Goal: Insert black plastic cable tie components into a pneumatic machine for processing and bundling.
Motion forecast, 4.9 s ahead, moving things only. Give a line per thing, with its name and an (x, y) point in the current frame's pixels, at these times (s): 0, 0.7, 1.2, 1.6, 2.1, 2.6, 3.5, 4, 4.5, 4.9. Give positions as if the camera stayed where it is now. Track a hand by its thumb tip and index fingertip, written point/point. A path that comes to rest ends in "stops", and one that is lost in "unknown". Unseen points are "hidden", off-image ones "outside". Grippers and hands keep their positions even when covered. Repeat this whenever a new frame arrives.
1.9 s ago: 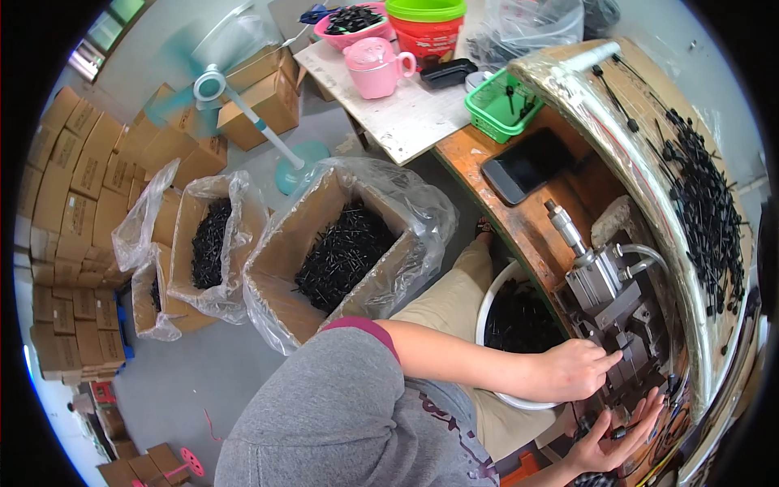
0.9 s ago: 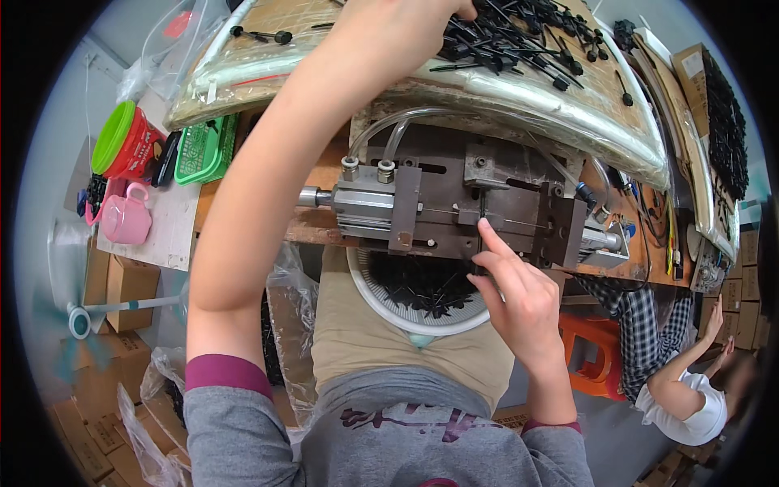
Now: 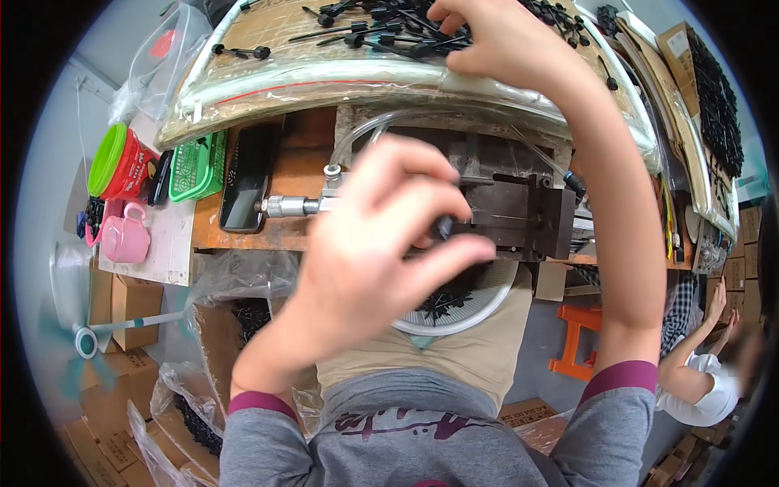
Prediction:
black plastic stem with cap: (443, 226) (467, 205) (467, 224) hidden hidden hidden hidden hidden hidden hidden
bunch of black plastic stems: hidden (537, 29) (532, 220) (584, 259) (514, 287) (550, 288) (552, 289) (560, 265) (469, 230) (466, 210)
black plastic stem with cap: hidden hidden hidden hidden hidden hidden (472, 237) (466, 212) hidden hidden
left hand: (469, 239)/(461, 211) (462, 278)/(463, 257) (474, 297)/(500, 267) (458, 278)/(466, 258) (489, 326)/(498, 284) (460, 280)/(467, 256) (471, 301)/(479, 269) (458, 281)/(461, 259) (460, 298)/(465, 267) (462, 278)/(463, 258)
right hand: (453, 56)/(452, 29) (511, 0)/(517, 24) (505, 219)/(496, 236) (540, 245)/(543, 217) (501, 279)/(497, 248) (517, 268)/(549, 262) (538, 257)/(539, 223) (552, 264)/(548, 256) (527, 101)/(533, 68) (514, 64)/(511, 33)

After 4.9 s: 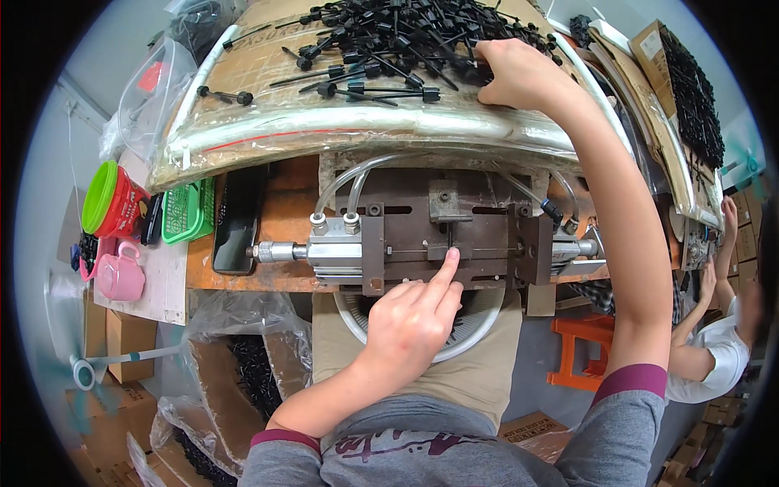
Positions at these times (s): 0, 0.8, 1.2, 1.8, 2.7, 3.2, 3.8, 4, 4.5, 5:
bunch of black plastic stems: hidden (553, 214) (564, 289) (529, 299) (500, 338) (543, 310) (518, 308) (533, 304) (568, 298) (515, 279)
black plastic stem with cap: hidden hidden hidden hidden hidden (450, 252) (442, 288) hidden hidden hidden
black plastic stem with cap: hidden hidden hidden hidden hidden hidden (501, 281) (477, 282) (452, 253) (452, 245)
left hand: (450, 309)/(450, 290) (458, 331)/(466, 271) (440, 322)/(450, 294) (466, 339)/(481, 310) (489, 348)/(489, 314) (445, 313)/(450, 292) (473, 349)/(486, 327) (452, 339)/(473, 314) (444, 317)/(451, 296) (439, 315)/(448, 292)
right hand: (491, 93)/(487, 62) (520, 206)/(525, 180) (526, 262)/(532, 248) (492, 290)/(503, 294) (478, 325)/(477, 282) (521, 305)/(518, 289) (492, 295)/(477, 314) (505, 286)/(484, 291) (634, 303)/(536, 264) (488, 320)/(510, 296)

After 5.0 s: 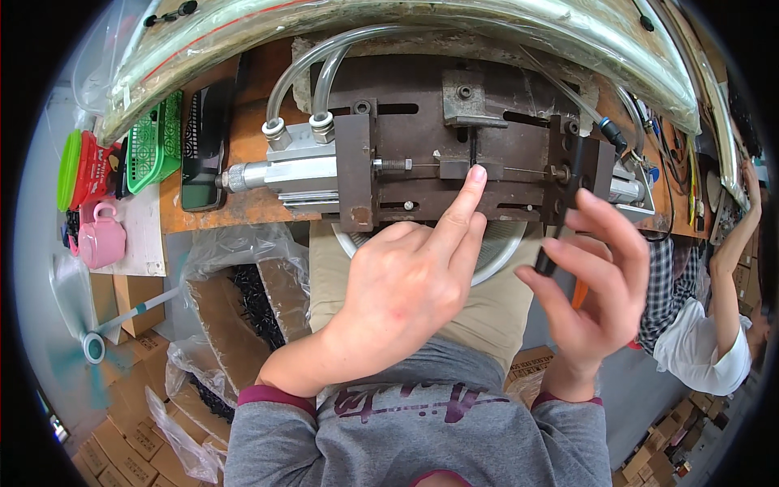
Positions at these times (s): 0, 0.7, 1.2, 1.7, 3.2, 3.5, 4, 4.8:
bunch of black plastic stems: (560, 219) (472, 190) (472, 228) hidden hidden hidden hidden hidden
bunch of black plastic stems: hidden hidden hidden hidden hidden hidden (552, 182) (602, 240)
left hand: (452, 252)/(466, 224) (397, 283)/(394, 261) (399, 302)/(397, 295) (433, 287)/(434, 250) (481, 343)/(490, 287) (480, 325)/(492, 270) (465, 241)/(503, 197) (458, 243)/(466, 221)
right hand: (517, 269)/(552, 244) (473, 232)/(485, 224) (462, 273)/(481, 259) (475, 55)/(505, 28) unknown

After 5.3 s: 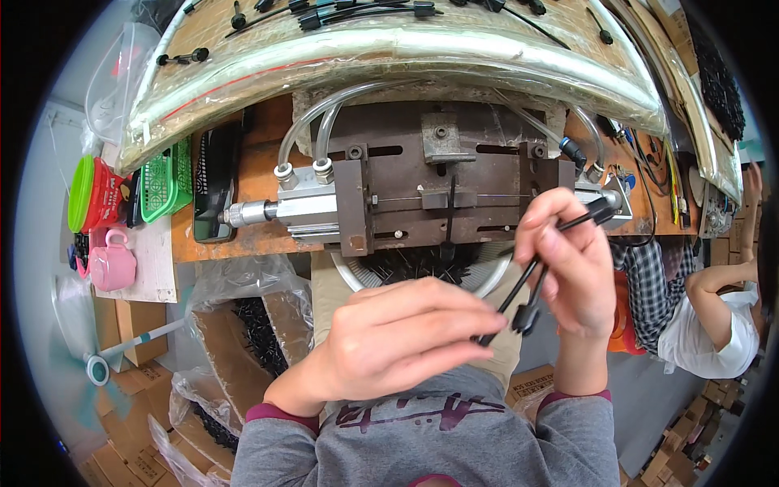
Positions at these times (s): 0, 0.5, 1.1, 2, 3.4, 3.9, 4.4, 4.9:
bunch of black plastic stems: (550, 250) (574, 247) (609, 222) (529, 295) (489, 336) (486, 308) (451, 201) (451, 193)
black plastic stem with cap: (505, 304) (449, 192) hidden hidden hidden hidden hidden hidden
black plastic stem with cap: hidden (547, 266) (464, 242) hidden hidden hidden hidden hidden
left hand: (477, 355)/(493, 317) (447, 271)/(451, 249) (464, 311)/(467, 280) outside outside outside (361, 412)/(353, 416) (424, 367)/(417, 371)
right hand: (545, 231)/(531, 213) (572, 216)/(566, 203) (582, 210)/(562, 184) (491, 347)/(525, 309) (457, 385)/(480, 355) (453, 362)/(474, 332) (457, 266)/(458, 249) (456, 268)/(457, 249)

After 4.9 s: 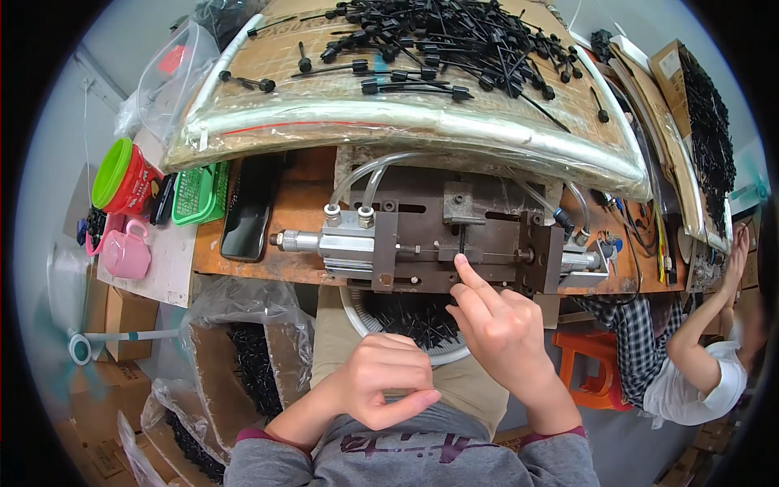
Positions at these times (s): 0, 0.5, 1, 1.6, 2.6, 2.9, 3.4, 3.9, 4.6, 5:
bunch of black plastic stems: (414, 88) (456, 76) (505, 66) (500, 298) (499, 347) (548, 317) (543, 306) (584, 293) (491, 284) (460, 252)
black plastic stem with cap: hidden hidden hidden (481, 271) (457, 269) hidden hidden hidden hidden hidden
black plastic stem with cap: hidden (336, 78) (336, 78) (336, 78) (336, 78) (336, 78) (336, 78) (336, 78) (336, 78) (351, 83)
left hand: (427, 392)/(419, 397) (418, 397)/(407, 400) (423, 380)/(415, 382) (448, 335)/(468, 302) (480, 357)/(488, 330) (451, 321)/(459, 299) (469, 349)/(489, 323) (455, 328)/(461, 306) (410, 164)/(401, 128) (383, 93)/(365, 79)
right hand: (459, 314)/(462, 296) (427, 82)/(411, 74) (486, 63)/(498, 65) (501, 279)/(483, 279) (488, 336)/(495, 298) (516, 304)/(529, 291) (531, 300)/(523, 302) (598, 301)/(568, 249) (479, 321)/(488, 302) (455, 309)/(463, 296)

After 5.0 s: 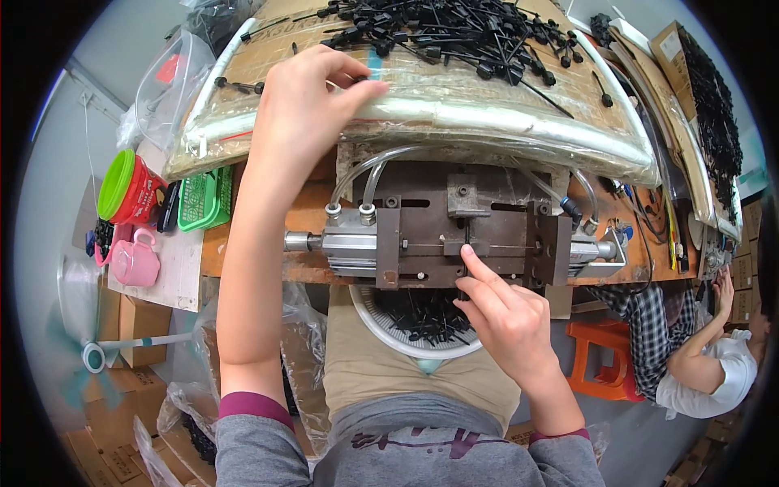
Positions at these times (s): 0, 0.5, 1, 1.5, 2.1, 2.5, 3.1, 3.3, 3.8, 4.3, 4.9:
black plastic stem with cap: (347, 80) (470, 250) (471, 253) (469, 238) (469, 242) hidden hidden hidden hidden hidden hidden
bunch of black plastic stems: hidden hidden (450, 63) (466, 79) (468, 59) (521, 20) (554, 39) (546, 167) (587, 274) (525, 321) (570, 307)
left hand: (380, 88)/(361, 76) (449, 311)/(454, 280) (460, 319)/(460, 302) (466, 305)/(466, 289) (465, 317)/(464, 301) (475, 356)/(486, 304) (462, 251)/(459, 188) (467, 268)/(479, 220) (460, 314)/(462, 295) (483, 341)/(488, 306) (464, 308)/(467, 286)
right hand: (464, 304)/(472, 290) (446, 50)/(437, 16) (470, 73)/(465, 52) (492, 76)/(483, 59) (483, 72)/(471, 48) (495, 21)/(498, 11) (537, 28)/(528, 25) (518, 150)/(511, 140) (558, 257)/(560, 242) (512, 313)/(518, 287) (546, 294)/(562, 287)

